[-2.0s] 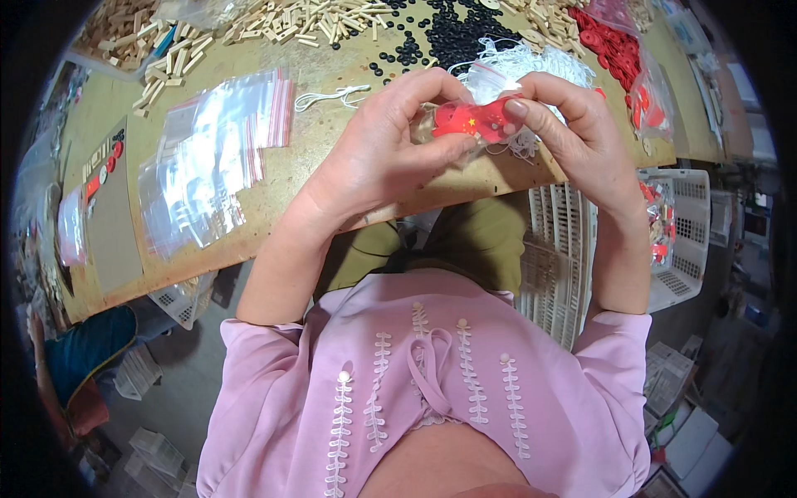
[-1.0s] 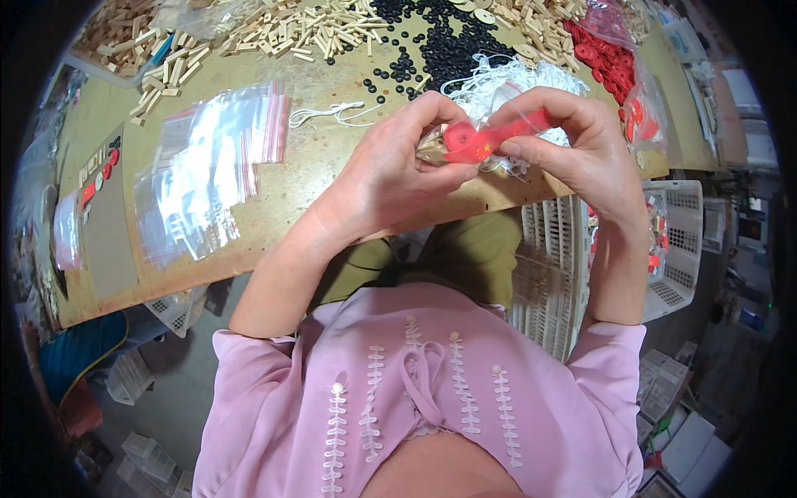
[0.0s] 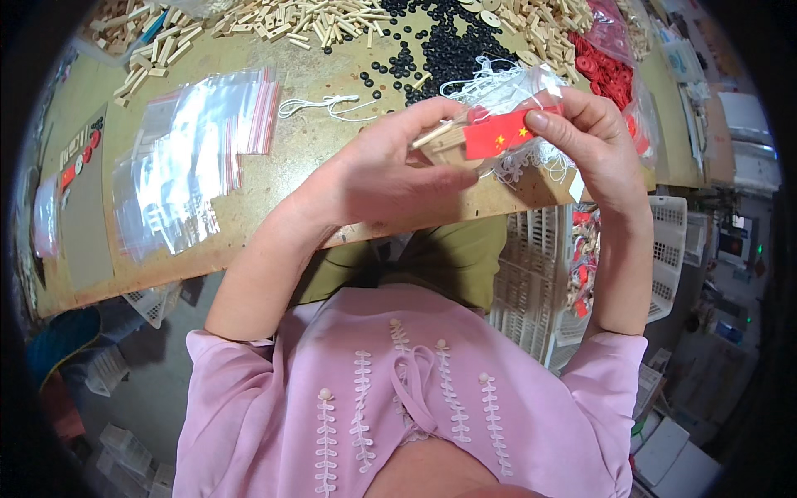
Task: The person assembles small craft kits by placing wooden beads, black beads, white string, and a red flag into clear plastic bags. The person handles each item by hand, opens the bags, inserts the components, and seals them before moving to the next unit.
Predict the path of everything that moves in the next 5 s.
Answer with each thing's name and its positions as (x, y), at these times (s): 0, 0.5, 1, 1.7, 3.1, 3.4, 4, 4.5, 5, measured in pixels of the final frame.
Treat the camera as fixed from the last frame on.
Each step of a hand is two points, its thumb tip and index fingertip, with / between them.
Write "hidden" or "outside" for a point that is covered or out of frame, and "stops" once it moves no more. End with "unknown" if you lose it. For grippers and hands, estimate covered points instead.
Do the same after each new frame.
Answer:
clear zip bag of craft parts with red flag: (488, 132) (485, 140) (474, 148) (484, 150) (426, 184) (408, 178) (402, 166) (391, 161) (393, 147)
small white string bundle: (316, 105) (316, 105) (316, 105) (316, 105) (417, 183) (403, 178) (393, 174) (368, 167) (367, 152)
left hand: (478, 181)/(480, 144) (454, 130)/(471, 109) (456, 120)/(474, 123) (455, 144)/(459, 139) (406, 213)/(410, 172) (416, 224)/(410, 171) (380, 149)/(390, 143) (360, 121)/(371, 121) (395, 153)/(390, 125)
right hand: (526, 118)/(511, 118) (526, 120)/(508, 110) (504, 131)/(499, 133) (530, 143)/(524, 135) (449, 202)/(433, 192) (452, 196)/(442, 184) (441, 165)/(434, 152) (444, 128)/(430, 119) (449, 116)/(434, 105)

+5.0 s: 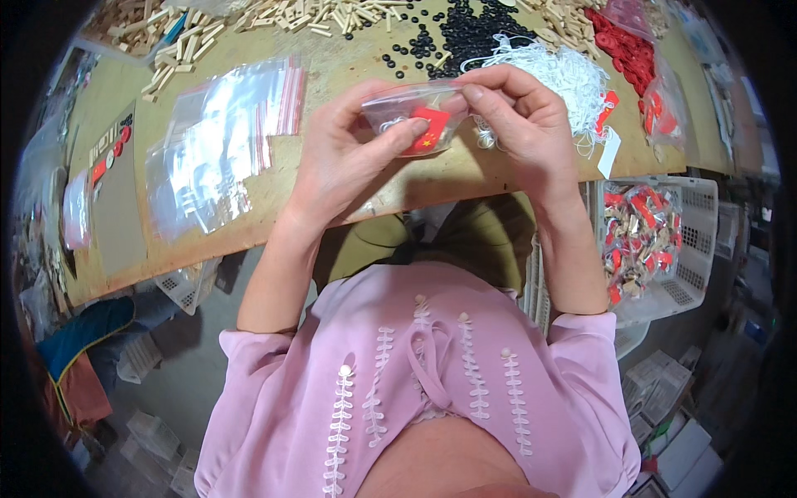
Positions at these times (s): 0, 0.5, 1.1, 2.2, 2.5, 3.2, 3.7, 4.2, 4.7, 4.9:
clear zip bag of craft parts with red flag: (417, 121) (435, 142) (421, 171) (410, 168) (407, 181) (412, 178) (446, 135) (452, 140) (498, 148) (488, 141)
small white string bundle: (392, 126) hidden hidden hidden hidden hidden (418, 121) (431, 123) (433, 110) (434, 105)
left hand: (420, 126)/(413, 101) (403, 141)/(402, 126) (411, 238)/(426, 214) (402, 209)/(409, 200) (386, 212)/(393, 207) (386, 202)/(390, 202) (438, 166)/(441, 134) (448, 164)/(446, 132) (473, 178)/(469, 141) (464, 165)/(459, 143)
right hand: (468, 89)/(453, 79) (468, 123)/(459, 110) (448, 221)/(433, 222) (457, 195)/(464, 164) (444, 211)/(443, 200) (450, 193)/(444, 181) (508, 97)/(484, 84) (469, 168)/(453, 140) (490, 184)/(472, 152) (486, 174)/(467, 155)

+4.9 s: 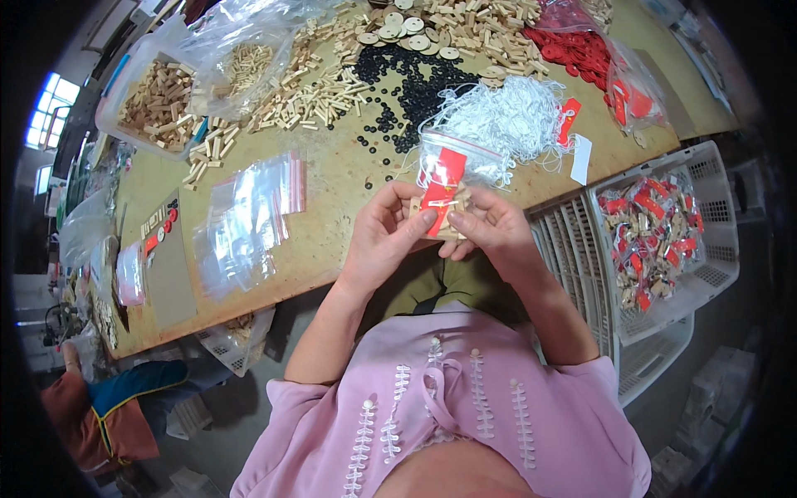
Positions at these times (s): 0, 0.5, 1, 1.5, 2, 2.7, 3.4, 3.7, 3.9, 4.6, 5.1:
clear zip bag of craft parts with red flag: (448, 187) (418, 166) (432, 203) (450, 221) (533, 278) hidden hidden hidden hidden hidden hidden
small white string bundle: (396, 169) (395, 158) (413, 205) (432, 255) hidden hidden hidden hidden hidden hidden hidden
small clear zip bag: hidden hidden hidden hidden hidden hidden (309, 238) (339, 233) (367, 237) (392, 212) (369, 242)
left hand: (430, 212)/(426, 195) (410, 205)/(404, 181) (379, 193)/(378, 157) (427, 207)/(425, 179) (393, 201)/(399, 191) (262, 222)/(254, 229) (291, 245)/(285, 243) (338, 240)/(325, 233) (361, 235)/(351, 225) (388, 243)/(384, 241) (349, 258)/(348, 246)
right hand: (451, 215)/(437, 203) (458, 190)/(446, 172) (449, 202)/(439, 171) (467, 203)/(445, 192) (541, 256)/(530, 254) (577, 200)/(570, 182) (321, 229)/(319, 237) (353, 232)/(358, 241) (364, 220)/(367, 227) (408, 201)/(408, 228) (403, 249)/(388, 247)

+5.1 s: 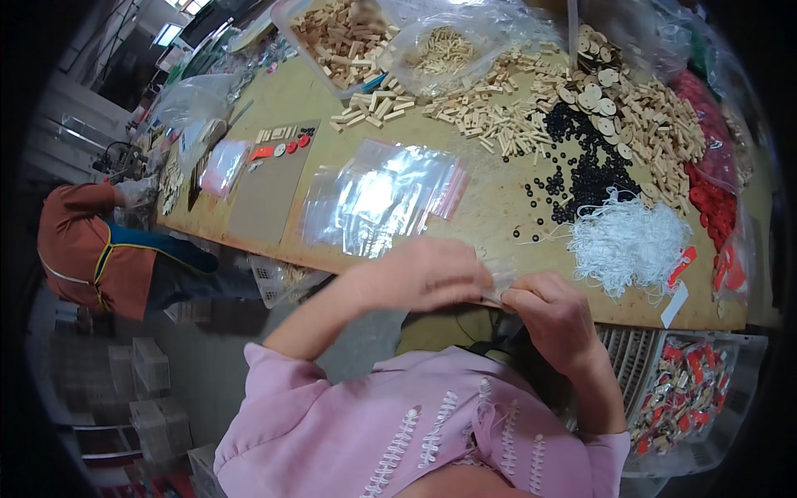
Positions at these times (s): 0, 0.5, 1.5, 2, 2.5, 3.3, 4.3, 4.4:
small clear zip bag: (497, 281) (482, 276) (500, 264) (501, 256) (512, 257) (513, 257) (545, 268) (546, 267)
few thick wooden blocks: hidden (384, 100) (508, 268) hidden hidden hidden hidden hidden
few short wooden blocks: hidden hidden (422, 105) (513, 233) (516, 260) hidden hidden hidden
few thin wooden sticks: hidden hidden hidden hidden (499, 143) (487, 137) (549, 272) (550, 272)
left hand: (474, 285)/(478, 275) (388, 106)/(383, 97) (423, 112)/(428, 99) (499, 244)/(520, 216) (490, 144)/(503, 141) (483, 141)/(482, 134) (550, 192)/(555, 156) (559, 191)/(564, 156)
right hand: (518, 302)/(510, 295) (507, 297)/(500, 290) (524, 288)/(516, 280) (516, 266)/(511, 258) (530, 284)/(525, 272) (536, 278)/(531, 271) (554, 298)/(560, 286) (556, 298)/(562, 286)

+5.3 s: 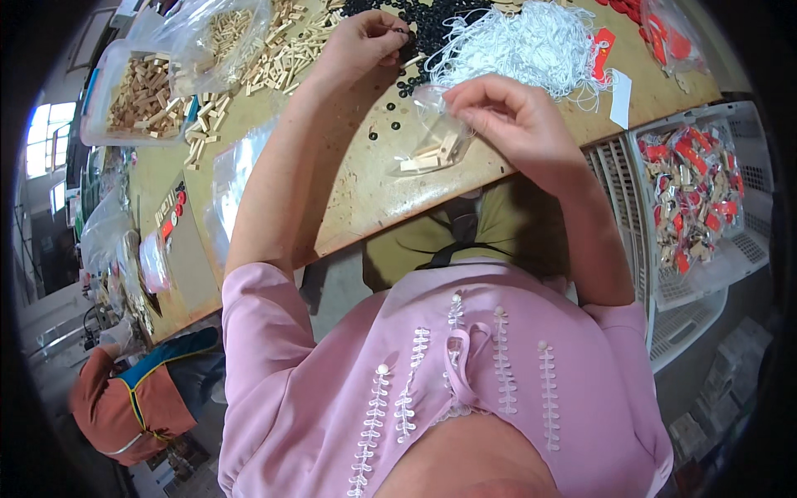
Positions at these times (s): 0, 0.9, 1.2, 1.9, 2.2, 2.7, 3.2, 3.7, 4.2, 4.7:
small clear zip bag: (432, 134) (412, 153) (411, 155) (409, 158) (406, 157) (359, 118) (401, 117) (417, 126) (446, 106) (463, 102)
few thin wooden sticks: (430, 157) (413, 173) (411, 176) (410, 177) (407, 177) hidden hidden hidden hidden hidden
handful of black beads: (405, 41) (368, 68) (372, 70) (372, 72) (369, 70) (330, 62) (392, 133) (416, 136) (444, 117) (457, 116)
left hand: (400, 35)/(401, 31) (333, 49)/(386, 36) (341, 54)/(389, 39) (339, 54)/(389, 40) (333, 49)/(387, 36) (263, 33)/(349, 13) (310, 75)/(325, 63) (369, 111)/(364, 110) outside outside
right hand: (460, 115)/(453, 112) (446, 133)/(438, 131) (445, 135)/(437, 133) (445, 138)/(436, 136) (439, 137)/(436, 134) (376, 122)/(369, 114) (442, 112)/(437, 107) (454, 135)/(450, 126) (481, 124)/(475, 114) (498, 122)/(493, 107)

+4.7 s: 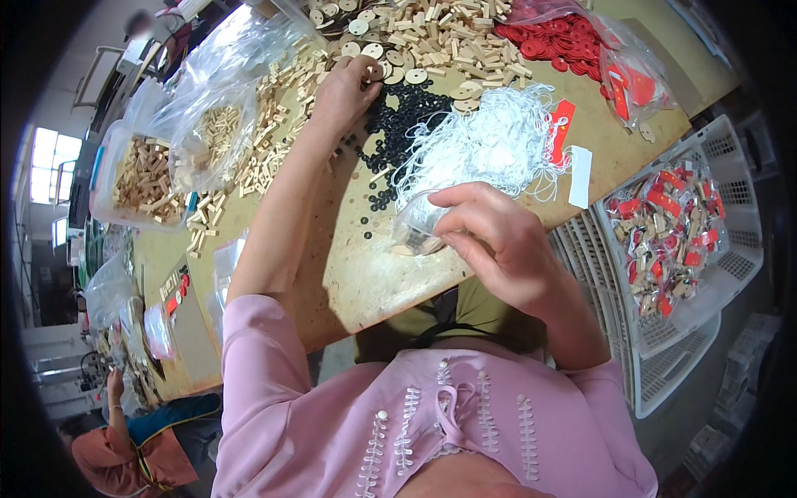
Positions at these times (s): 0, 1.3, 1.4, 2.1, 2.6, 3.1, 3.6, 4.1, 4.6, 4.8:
small clear zip bag: (421, 224) (417, 224) (419, 216) (430, 234) (449, 216) (426, 226) (432, 232) (432, 229) (426, 233) (422, 234)
round wooden disc: (372, 73) (440, 190) (435, 201) hidden hidden hidden hidden hidden hidden hidden
few drilled wooden beads: hidden hidden hidden (462, 66) (449, 121) (421, 217) (435, 235) stops
few wooden tube beads: hidden hidden hidden hidden hidden hidden (425, 57) (435, 65) (410, 63) (429, 77)
left hand: (377, 82)/(371, 71) (421, 180)/(418, 167) (414, 171)/(418, 158) (470, 77)/(457, 60) (442, 134)/(435, 102) (414, 206)/(427, 179) (431, 64)/(422, 55) (441, 68)/(430, 58) (415, 39)/(425, 48) (436, 82)/(429, 78)
right hand: (454, 237)/(447, 226) (456, 216)/(453, 210) (453, 222)/(450, 215) (455, 251)/(452, 245) (471, 231)/(468, 222) (442, 239)/(437, 228) (452, 257)/(450, 247) (453, 252)/(453, 242) (450, 257)/(446, 247) (447, 260)/(443, 248)

